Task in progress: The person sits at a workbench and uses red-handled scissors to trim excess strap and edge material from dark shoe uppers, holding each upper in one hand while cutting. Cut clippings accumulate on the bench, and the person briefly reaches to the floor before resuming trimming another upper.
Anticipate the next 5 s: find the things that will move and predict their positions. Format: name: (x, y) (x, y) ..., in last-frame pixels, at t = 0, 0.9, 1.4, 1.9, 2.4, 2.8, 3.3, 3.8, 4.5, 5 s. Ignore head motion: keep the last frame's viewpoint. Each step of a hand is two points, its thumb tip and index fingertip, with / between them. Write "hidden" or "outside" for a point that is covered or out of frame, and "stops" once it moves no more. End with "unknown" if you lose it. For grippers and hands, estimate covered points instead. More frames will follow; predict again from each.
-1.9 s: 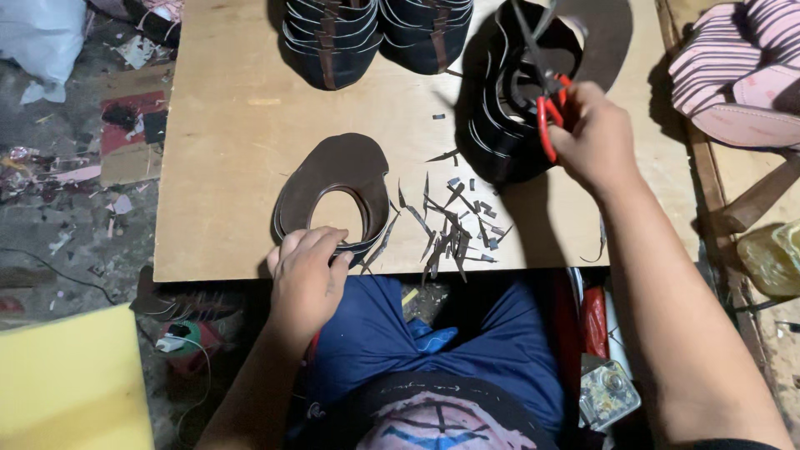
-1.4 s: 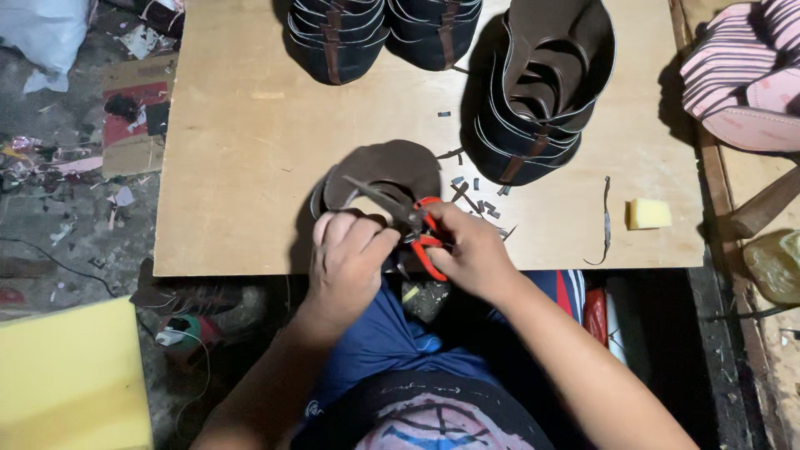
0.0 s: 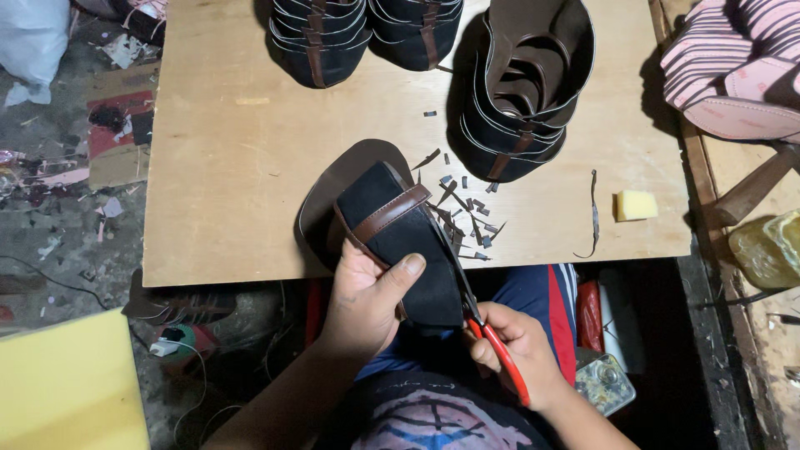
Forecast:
red-handled scissors: (474, 312) (475, 320) (477, 316) (521, 279) (484, 291) (472, 310) (466, 314) (468, 306) (481, 318) (478, 312)
black shoe upper with brown strap: (400, 240) (397, 236) (414, 253) (420, 252) (421, 246) (409, 253) (410, 263) (420, 262) (413, 247) (418, 247)
left hand: (418, 261)/(402, 209) (418, 268)/(402, 211) (429, 287)/(427, 231) (423, 281)/(437, 227) (447, 278)/(450, 242) (419, 262)/(417, 224) (421, 258)/(406, 220) (433, 277)/(420, 223) (427, 258)/(417, 216) (432, 261)/(421, 215)
right hand: (472, 347)/(464, 332) (475, 357)/(462, 339) (479, 347)/(463, 338) (485, 319)/(492, 288) (458, 312)/(467, 279) (464, 347)/(468, 321) (467, 342)/(453, 328) (462, 340)/(459, 322) (468, 354)/(469, 316) (470, 347)/(468, 327)

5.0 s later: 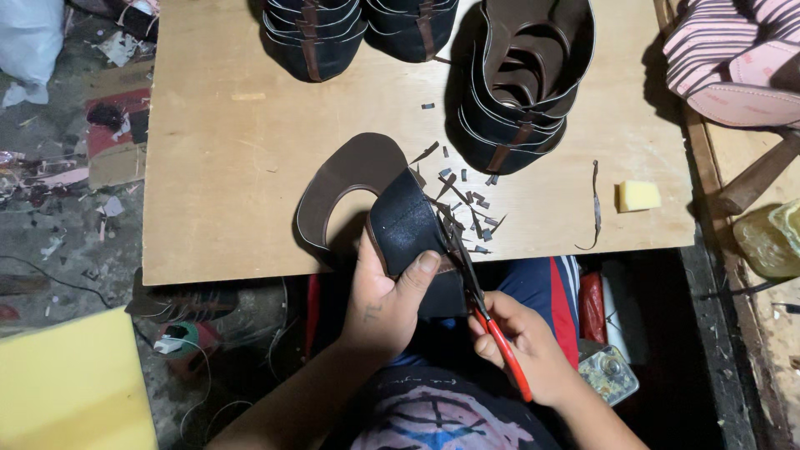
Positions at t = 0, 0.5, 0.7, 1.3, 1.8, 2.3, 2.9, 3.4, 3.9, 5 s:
red-handled scissors: (479, 306) (500, 301) (541, 276) (513, 76) (502, 228) (479, 304) (471, 315) (470, 315) (472, 321) (474, 322)
black shoe upper with brown strap: (414, 243) (419, 246) (460, 255) (535, 39) stops
black shoe upper with brown strap: (350, 198) (350, 198) (350, 198) (355, 201) (414, 208) (391, 243) (390, 244) (388, 241) (386, 239) (396, 247)
left hand: (431, 255)/(419, 210) (432, 264)/(426, 212) (480, 325)/(484, 277) (365, 262)/(361, 247) (396, 253)/(359, 219) (420, 281)/(418, 221) (418, 272)/(410, 214) (420, 275)/(422, 226) (418, 279)/(419, 222) (389, 268)/(399, 210)
right hand: (471, 341)/(469, 321) (484, 338)/(491, 308) (494, 323)/(511, 280) (525, 107)/(538, 79) (451, 264)/(468, 236) (499, 332)/(468, 316) (477, 354)/(463, 336) (468, 353)/(458, 332) (474, 355)/(459, 340) (474, 355)/(463, 345)

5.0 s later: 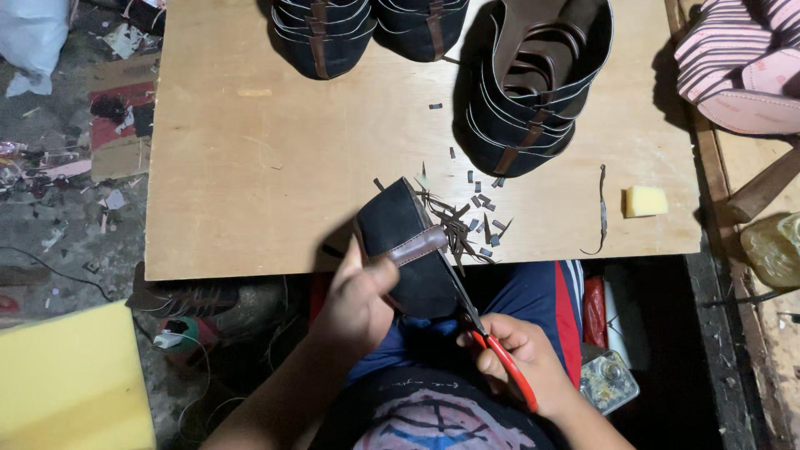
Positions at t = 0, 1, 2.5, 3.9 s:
red-handled scissors: (478, 324) (463, 317) (462, 315) (471, 315)
black shoe upper with brown strap: (406, 249) (380, 233) (407, 261) (394, 237)
left hand: (397, 269)/(407, 211) (405, 246)/(398, 204) (418, 263)/(398, 222) (426, 264)/(404, 207)
right hand: (478, 358)/(466, 347) (459, 353)/(464, 336) (469, 343)/(446, 336) (462, 346)/(458, 321)

